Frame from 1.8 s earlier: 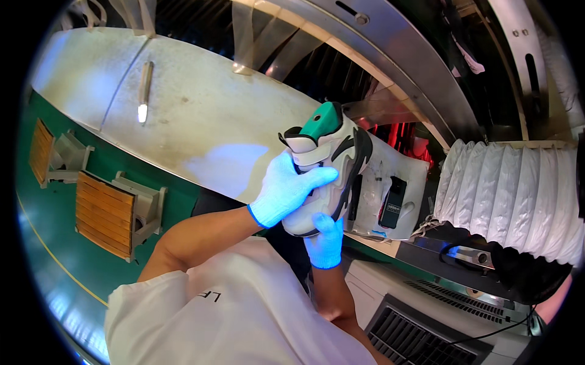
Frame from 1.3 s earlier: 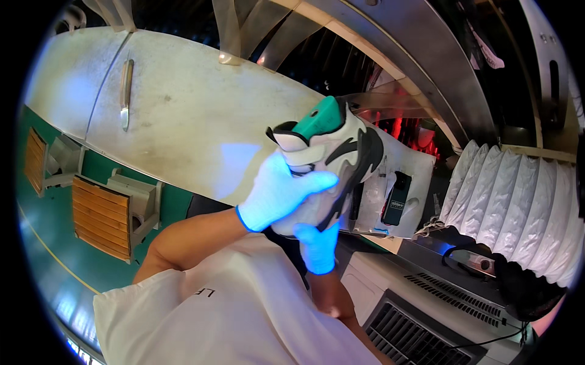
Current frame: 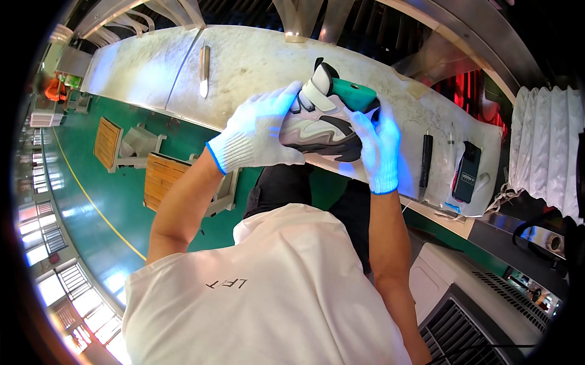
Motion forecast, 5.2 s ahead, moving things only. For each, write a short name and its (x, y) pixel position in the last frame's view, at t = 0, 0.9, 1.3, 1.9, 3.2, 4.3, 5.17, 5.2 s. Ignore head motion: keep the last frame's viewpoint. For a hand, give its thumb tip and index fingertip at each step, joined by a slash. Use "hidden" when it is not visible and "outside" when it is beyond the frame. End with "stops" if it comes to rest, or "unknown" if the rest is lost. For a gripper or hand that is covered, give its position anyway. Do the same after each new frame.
white and black sneaker on green last: (324, 120) (470, 115) (492, 110) hidden hidden hidden hidden hidden
white sneaker upper on green last: hidden hidden hidden hidden (407, 55) (322, 120) (312, 133) (319, 132)
black shoe sole: outside outside outside outside outside outside (371, 144) (373, 144)
left hand: (294, 152)/(299, 82) (456, 131)/(442, 114) (378, 131)/(377, 115) (352, 147)/(355, 126) (325, 138)/(318, 130) (333, 160)/(299, 111) (297, 173)/(309, 164) (303, 171)/(318, 167)
right hand: (357, 112)/(370, 95) (478, 126)/(472, 119) (511, 105)/(500, 95) (507, 94)/(501, 89) (397, 47)/(421, 36) unknown

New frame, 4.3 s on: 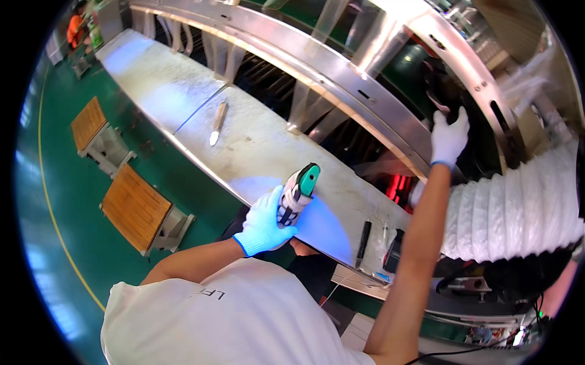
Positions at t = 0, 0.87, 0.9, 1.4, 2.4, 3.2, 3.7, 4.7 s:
white sneaker upper on green last: (295, 196) (287, 203) (293, 203) (338, 225) (324, 242) (323, 241) (329, 241) (322, 230)
black shoe sole: (437, 89) (316, 222) (317, 222) (320, 254) (304, 281) (287, 280) (275, 273) (265, 252)
left hand: (295, 227)/(279, 185) (267, 230)/(281, 224) (273, 229)/(288, 227) (333, 248)/(337, 232) (315, 286)/(304, 274) (299, 278)/(312, 254) (307, 272)/(311, 254) (297, 271)/(303, 240)
right hand: (438, 114)/(458, 110) (304, 258)/(315, 251) (306, 258)/(317, 251) (341, 261)/(354, 246) (307, 280)/(329, 277) (299, 271)/(323, 260) (293, 269)/(327, 248) (279, 253)/(317, 232)

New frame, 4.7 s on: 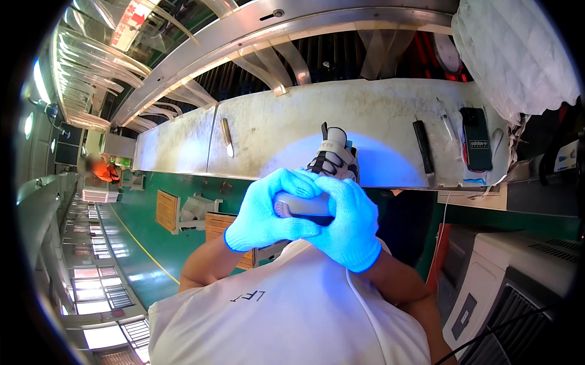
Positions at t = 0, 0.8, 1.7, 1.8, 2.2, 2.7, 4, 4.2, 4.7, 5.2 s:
white sneaker upper on green last: (324, 173) (320, 179) (311, 173) (311, 170) (311, 167) (309, 162) stops
black shoe sole: (315, 220) (318, 221) (308, 207) (307, 203) (305, 201) (301, 194) (301, 186) (299, 187) (305, 189) (295, 191)
left hand: (314, 235)/(307, 196) (303, 228)/(296, 194) (293, 215)/(283, 183) (288, 211)/(280, 180) (283, 213)/(276, 181) (280, 202)/(281, 165) (277, 200)/(289, 159) (279, 194)/(288, 147) (301, 189)/(291, 160) (320, 180)/(291, 161)
right hand: (292, 222)/(314, 180) (304, 228)/(329, 198) (295, 220)/(317, 180) (299, 220)/(324, 180) (303, 215)/(325, 178) (301, 206)/(319, 167) (309, 199)/(330, 159) (308, 201)/(325, 159) (304, 200)/(322, 160) (301, 196)/(318, 154)

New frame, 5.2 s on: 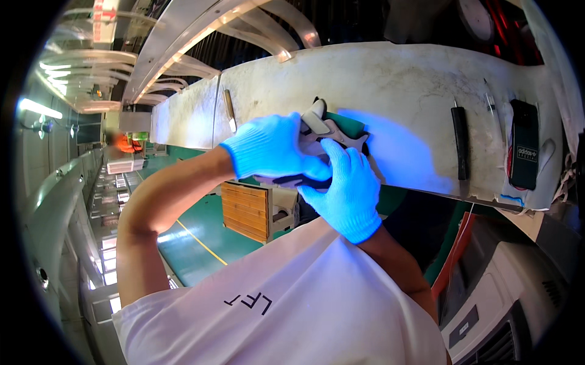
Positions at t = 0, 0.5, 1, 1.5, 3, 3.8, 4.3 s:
white sneaker upper on green last: (315, 144) (350, 165) (372, 193) (298, 192) (372, 211) (355, 206) (332, 183)
black shoe sole: (297, 181) (339, 194) (372, 235) (277, 242) (365, 279) (339, 268) (325, 258)
left hand: (326, 171)/(295, 142) (262, 219)/(304, 162) (366, 235)/(352, 204) (302, 272)/(285, 237) (370, 293)/(375, 269) (356, 285)/(355, 254) (336, 279)/(342, 238)
right hand: (305, 185)/(326, 138) (348, 207)/(383, 164) (345, 274)/(408, 195) (259, 260)/(267, 209) (365, 288)/(389, 269) (336, 326)/(362, 264) (307, 277)/(332, 234)

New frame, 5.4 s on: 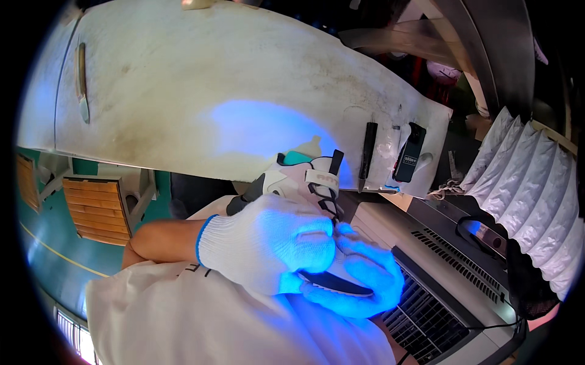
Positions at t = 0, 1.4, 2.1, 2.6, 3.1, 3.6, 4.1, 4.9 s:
white sneaker upper on green last: (306, 196) (301, 161) (266, 138) (275, 137) (273, 136) (258, 143) (268, 137) (269, 140)
black shoe sole: (324, 281) (291, 192) (277, 180) (284, 181) (282, 175) (282, 183) (290, 173) (289, 178)
left hand: (312, 290)/(309, 263) (297, 197)/(326, 151) (258, 191)/(260, 182) (276, 195)/(261, 166) (266, 187)/(266, 166) (270, 188)/(264, 172) (268, 198)/(265, 168) (280, 194)/(290, 141)
right hand: (298, 300)/(333, 260) (284, 197)/(313, 153) (283, 191)/(295, 176) (280, 197)/(309, 187) (279, 195)/(302, 183) (281, 191)/(300, 187) (282, 186)/(310, 179) (291, 201)/(320, 153)

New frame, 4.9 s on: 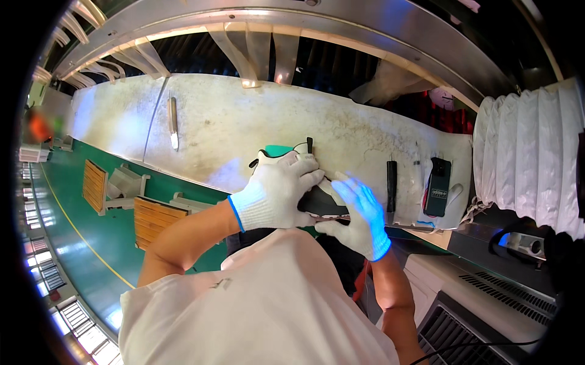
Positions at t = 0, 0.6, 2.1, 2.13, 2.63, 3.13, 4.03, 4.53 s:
white sneaker upper on green last: (302, 173) (293, 167) (291, 165) (292, 164) (308, 178) (297, 172) (339, 174) (354, 179)
black shoe sole: (318, 203) (329, 204) (325, 201) (326, 202) (318, 201) (307, 197) (371, 183) (384, 186)
black-handled scraper knife: (391, 188) (399, 175) (340, 159) (341, 160) (390, 168) (386, 179) hidden hidden
left hand: (311, 216)/(317, 175) (316, 221)/(317, 177) (322, 216)/(326, 163) (323, 217)/(327, 165) (310, 214)/(311, 175) (311, 213)/(316, 170) (331, 206)/(335, 140) (341, 209)/(346, 152)
right hand: (322, 226)/(338, 181) (405, 150)/(398, 153) (326, 135)/(328, 147) (322, 137)/(325, 149) (375, 160)/(390, 150) (321, 228)/(318, 194) (402, 171)/(384, 139) (373, 208)/(403, 137)

